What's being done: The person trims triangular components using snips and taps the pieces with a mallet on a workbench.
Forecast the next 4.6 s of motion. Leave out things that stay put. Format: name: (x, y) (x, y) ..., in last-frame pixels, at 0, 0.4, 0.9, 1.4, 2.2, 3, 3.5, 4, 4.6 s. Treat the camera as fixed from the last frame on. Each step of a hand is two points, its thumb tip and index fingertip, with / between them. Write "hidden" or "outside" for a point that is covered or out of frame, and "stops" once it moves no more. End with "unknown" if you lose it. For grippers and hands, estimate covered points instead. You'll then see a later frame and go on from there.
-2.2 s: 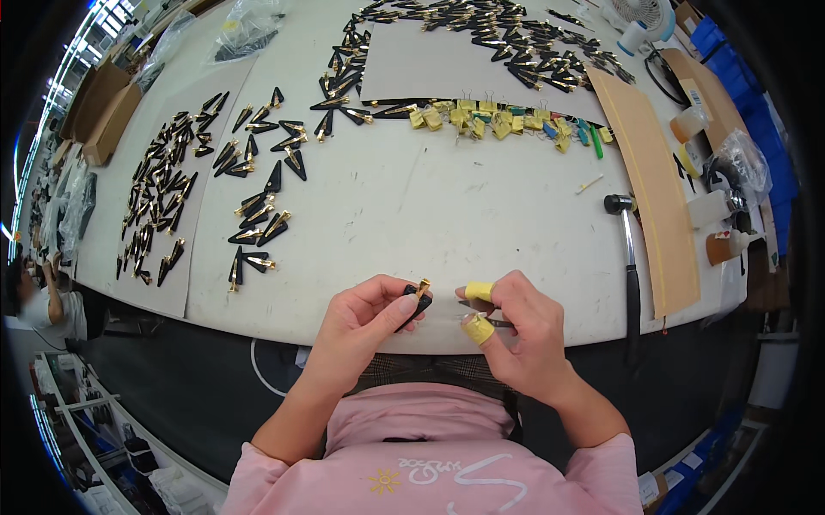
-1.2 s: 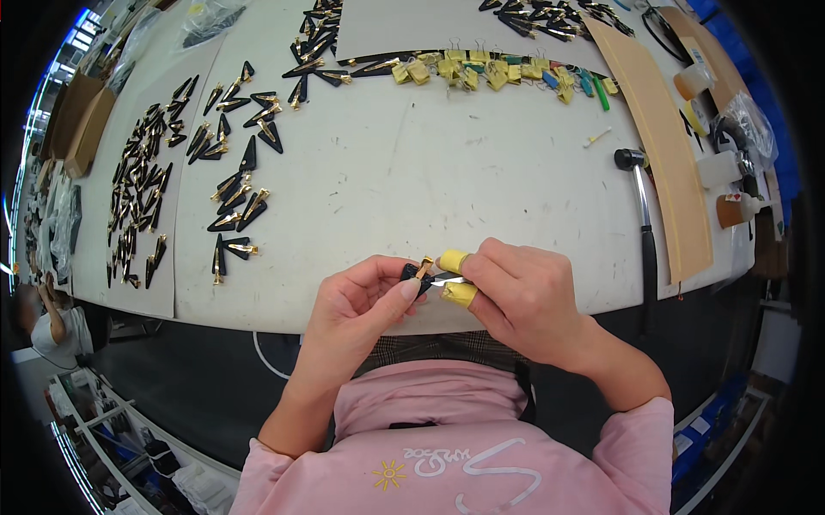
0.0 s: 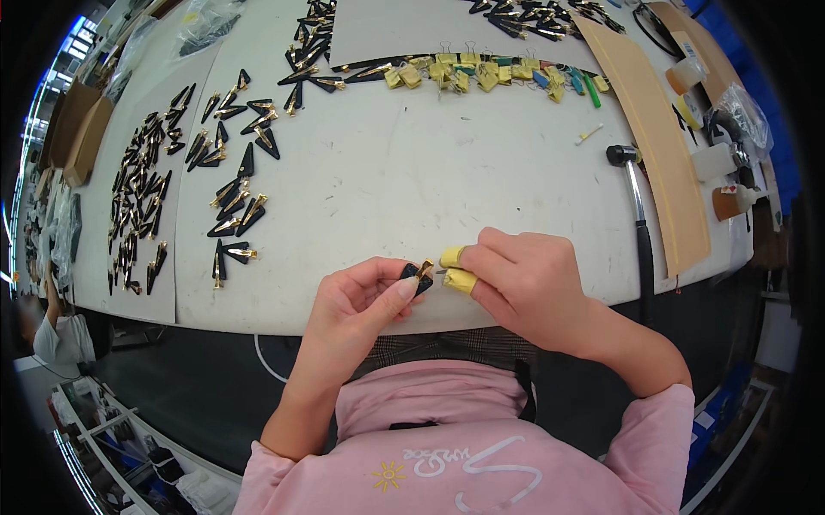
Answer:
black triangular tab with gold clasp: (416, 278) (416, 275) (410, 280) (409, 276) (411, 271) (413, 276) (406, 268) (401, 274) (400, 266)
metal thread snips: (442, 272) (445, 277) (431, 275) (428, 271) (459, 264) (431, 269) (489, 247) (449, 272) (488, 224)
left hand: (411, 286)/(418, 277) (413, 281)/(418, 270) (410, 284)/(417, 271) (411, 278)/(416, 267) (407, 274)/(415, 266) (415, 277)/(419, 265) (405, 270)/(406, 255) (397, 284)/(405, 264) (400, 275)/(382, 259)
right hand: (477, 285)/(472, 272) (462, 289)/(460, 269) (450, 288)/(452, 273) (446, 284)/(456, 271) (465, 276)/(469, 258) (448, 281)/(453, 266) (475, 254)/(479, 242) (461, 283)/(458, 263) (457, 244)/(448, 235)

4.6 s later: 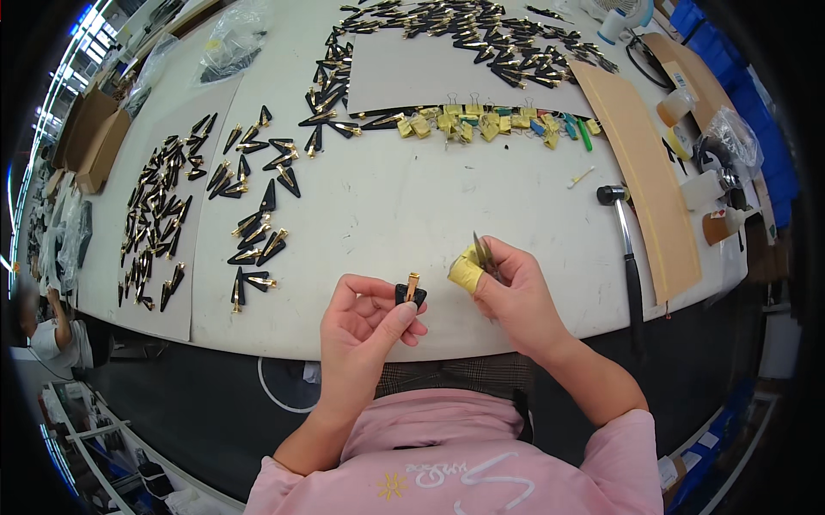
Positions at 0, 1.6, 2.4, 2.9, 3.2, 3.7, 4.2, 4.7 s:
black triangular tab with gold clasp: (410, 297) (433, 303) (429, 288) (427, 287) (427, 296) stops
metal thread snips: (487, 261) (470, 273) (490, 271) (481, 286) (481, 288) (478, 287) (489, 296) (465, 293)
left hand: (410, 305)/(393, 291) (421, 298)/(415, 293) (425, 299)/(422, 279) (414, 292)/(407, 269) (423, 295)/(415, 262) (421, 299)/(421, 277) (427, 298)/(427, 286) (416, 302)/(418, 286)
right hand: (460, 279)/(452, 271) (445, 292)/(440, 286) (457, 288)/(450, 274) (448, 305)/(451, 296) (443, 303)/(440, 288) (443, 302)/(441, 283) (462, 296)/(454, 278) (465, 301)/(460, 282)

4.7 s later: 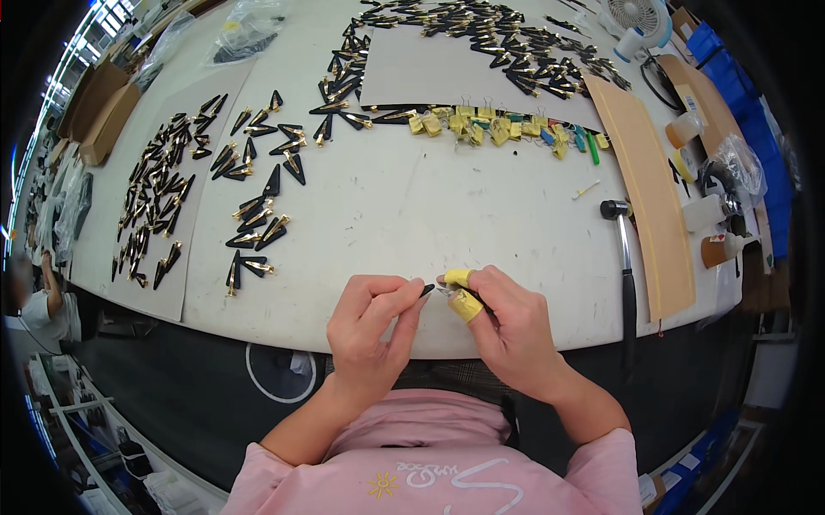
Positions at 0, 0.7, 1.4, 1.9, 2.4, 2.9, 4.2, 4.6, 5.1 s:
black triangular tab with gold clasp: (423, 294) (426, 292) (425, 291) (424, 288) (424, 286) (426, 284) (428, 281) (429, 280) (436, 281)
metal thread snips: (464, 295) (457, 293) (457, 293) (455, 291) (470, 291) (471, 271) (465, 257) (463, 256) (469, 264)
left hand: (414, 300)/(418, 284) (414, 298)/(420, 287) (416, 298)/(423, 284) (414, 295)/(418, 280) (420, 289)/(421, 271) (423, 290)/(411, 263) (424, 280)/(424, 248) (420, 276)/(422, 244) (430, 286)/(430, 253)
right hand: (463, 302)/(460, 284) (464, 301)/(459, 285) (460, 303)/(457, 285) (462, 298)/(456, 282) (445, 293)/(438, 261) (442, 274)/(435, 245) (440, 261)/(440, 255) (440, 261)/(446, 264) (441, 269)/(449, 270)

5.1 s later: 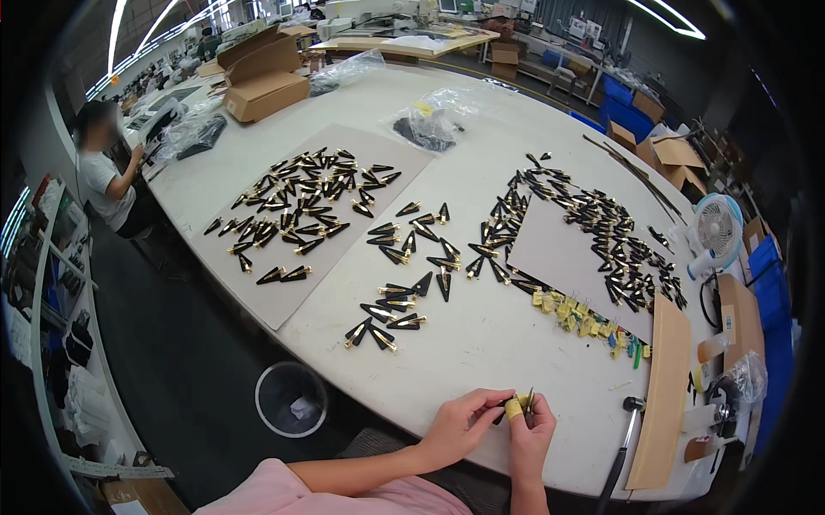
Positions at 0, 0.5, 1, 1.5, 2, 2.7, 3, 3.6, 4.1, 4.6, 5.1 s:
black triangular tab with gold clasp: (503, 411) (504, 409) (494, 408) (494, 406) (495, 408) (493, 406) (494, 405) (499, 412) (496, 415) (497, 405) (520, 402)
metal thread snips: (530, 408) (535, 409) (532, 408) (529, 408) (532, 412) (527, 410) (529, 408) (538, 400) (534, 396) (539, 389) (565, 402)
left hand: (498, 413)/(509, 391) (500, 418)/(513, 394) (494, 419)/(507, 393) (493, 413)/(502, 389) (492, 412)/(499, 394) (492, 409)/(499, 388) (491, 409)/(500, 383) (491, 422)/(493, 416) (482, 413)/(486, 413) (478, 405)/(487, 408) (481, 380)/(486, 377)

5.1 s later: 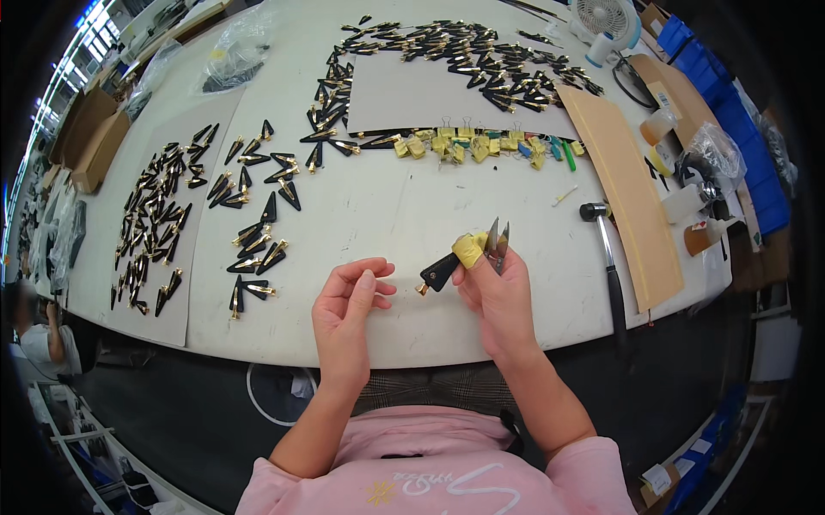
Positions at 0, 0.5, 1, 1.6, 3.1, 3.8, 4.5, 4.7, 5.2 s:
black triangular tab with gold clasp: (438, 273) (405, 277) (413, 298) (414, 304) (410, 297) (409, 301) (410, 290) (414, 292) (398, 287)
metal thread snips: (496, 247) (446, 303) (467, 286) (459, 273) (455, 273) (448, 275) (459, 261) (470, 276) (465, 316)
left hand: (371, 274)/(379, 266) (403, 288)/(412, 271) (413, 315)/(407, 294) (414, 313)/(412, 301) (410, 301)/(412, 295) (416, 305)/(418, 295) (399, 308)/(414, 297) (400, 309)/(403, 294) (397, 299)/(402, 274)
right hand: (465, 245)/(463, 248) (419, 310)/(416, 304) (438, 295)/(426, 281) (430, 282)/(414, 274) (423, 279)/(412, 275) (419, 279)/(409, 281) (426, 266)/(417, 266) (439, 277)/(427, 271) (429, 324)/(427, 310)

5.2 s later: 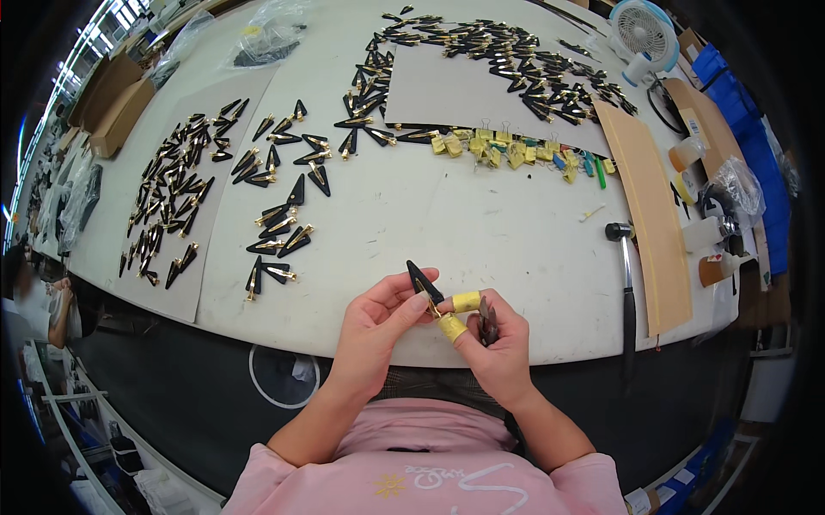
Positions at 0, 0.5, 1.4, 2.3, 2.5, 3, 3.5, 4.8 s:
black triangular tab with gold clasp: (424, 286) (425, 295) (413, 295) (409, 305) (431, 317) (425, 311) stops
metal thread snips: (487, 322) (480, 307) (504, 292) (472, 328) (475, 308) (478, 319) (465, 322) (498, 300)
left hand: (423, 298)/(429, 274) (424, 306)/(428, 286) (411, 296)/(411, 292) (407, 297)/(404, 298) (427, 320)/(433, 314) (423, 314)/(429, 299) (425, 321)/(431, 305) (427, 316)/(434, 304)
right hand: (451, 326)/(451, 312) (453, 299)/(457, 297) (469, 299)/(472, 294) (450, 328)/(446, 305) (454, 306)/(447, 283) (467, 328)/(462, 298) (465, 331)/(466, 315) (480, 307)/(480, 290)

